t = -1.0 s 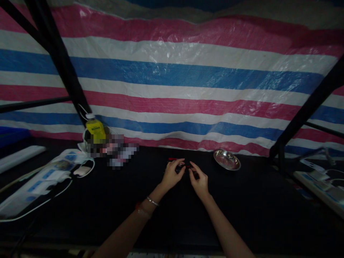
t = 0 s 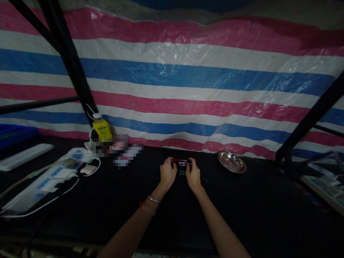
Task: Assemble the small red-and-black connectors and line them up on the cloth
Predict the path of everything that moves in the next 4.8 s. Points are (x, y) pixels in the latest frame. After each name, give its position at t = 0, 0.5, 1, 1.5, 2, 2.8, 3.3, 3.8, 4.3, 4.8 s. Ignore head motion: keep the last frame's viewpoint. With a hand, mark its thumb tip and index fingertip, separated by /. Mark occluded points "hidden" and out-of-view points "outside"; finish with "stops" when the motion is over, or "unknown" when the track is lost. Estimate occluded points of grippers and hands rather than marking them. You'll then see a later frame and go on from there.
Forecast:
left hand: (173, 163)/(175, 159) (176, 164)/(179, 160) (182, 165)/(184, 161) (183, 165)/(186, 161) (177, 160)/(179, 163) (173, 158)/(174, 165) (172, 161)/(172, 164) (172, 161)/(172, 163) (190, 176)/(189, 174) (176, 163)/(177, 161)
right hand: (189, 164)/(188, 158) (193, 163)/(195, 157) (195, 162)/(196, 157) (190, 163)/(189, 158) (191, 162)/(190, 158) (188, 163)/(187, 161) (186, 168)/(185, 167) (191, 165)/(189, 164) (196, 191)/(204, 171) (189, 172)/(191, 161)

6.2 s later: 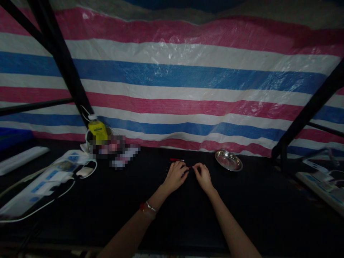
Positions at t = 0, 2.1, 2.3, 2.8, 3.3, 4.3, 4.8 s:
black connector with red tip: (188, 168) hidden hidden hidden hidden hidden (180, 170)
left hand: (188, 172)/(190, 170) (188, 172)/(193, 166) (180, 164)/(182, 157) (181, 167)/(184, 161) (183, 168)/(187, 164) (184, 167)/(185, 162) (171, 161)/(170, 159)
right hand: (194, 167)/(194, 169) (189, 173)/(184, 168) (190, 165)/(186, 163) (185, 164)/(182, 165) (188, 164)/(185, 165) (185, 166)/(185, 164) (192, 163)/(193, 162)

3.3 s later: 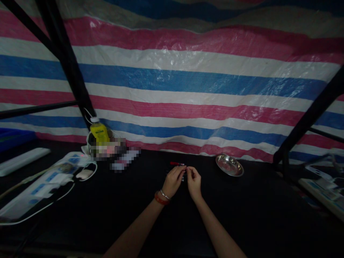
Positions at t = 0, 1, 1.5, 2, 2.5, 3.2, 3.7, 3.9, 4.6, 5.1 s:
left hand: (183, 172)/(187, 168) (184, 172)/(186, 166) (172, 165)/(170, 163) (172, 166)/(170, 163) (170, 167)/(170, 163) (172, 167)/(175, 164) (174, 167)/(177, 164) (176, 168)/(179, 165) stops
right hand: (188, 168)/(186, 169) (186, 170)/(186, 168) (192, 167)/(193, 167) (188, 170)/(189, 168) (185, 172)/(184, 168) (193, 167)/(194, 164) (195, 166)/(195, 164) (195, 166)/(197, 164) (194, 166)/(195, 166) (183, 172)/(184, 163)

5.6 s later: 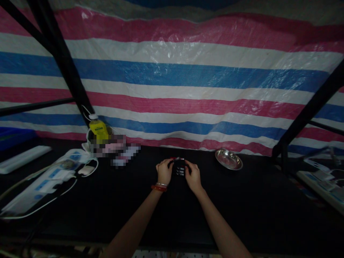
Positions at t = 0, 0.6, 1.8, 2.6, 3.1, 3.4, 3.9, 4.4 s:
left hand: (172, 163)/(175, 160) (170, 165)/(175, 162) (176, 165)/(180, 162) (181, 165)/(182, 164) (180, 164)/(181, 163) (179, 165)/(180, 164) (177, 164)/(179, 164) (181, 166)/(184, 162)

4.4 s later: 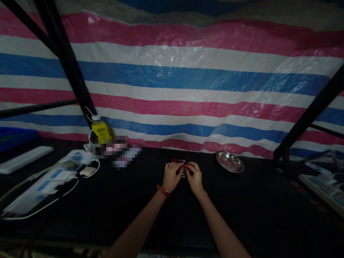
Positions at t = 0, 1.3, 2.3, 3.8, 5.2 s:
left hand: (182, 168)/(186, 164) (169, 159)/(171, 158) (170, 159)/(170, 157) (172, 159)/(172, 158) (174, 160)/(174, 159)
right hand: (187, 168)/(184, 165) (187, 162)/(186, 161) (189, 164)/(186, 161) (188, 164)/(184, 159) (183, 166)/(179, 160)

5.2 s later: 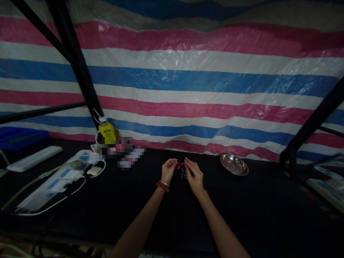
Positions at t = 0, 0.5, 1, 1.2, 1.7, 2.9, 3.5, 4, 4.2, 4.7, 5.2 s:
left hand: (178, 161)/(177, 160) (174, 159)/(173, 159) (181, 167)/(180, 161) (182, 170)/(181, 162) (184, 171)/(179, 162) (185, 172)/(179, 164) (184, 171)/(182, 164) (184, 171)/(183, 164) (184, 171)/(183, 164) (169, 160)/(169, 163) (165, 160)/(164, 168)
right hand: (187, 167)/(183, 161) (190, 164)/(188, 159) (190, 165)/(190, 164) (190, 167)/(188, 167) (193, 165)/(190, 162) (193, 163)/(190, 160) (200, 163)/(193, 158) (200, 161)/(192, 156) (199, 161)/(193, 157) (192, 163)/(193, 166) (189, 167)/(190, 172)

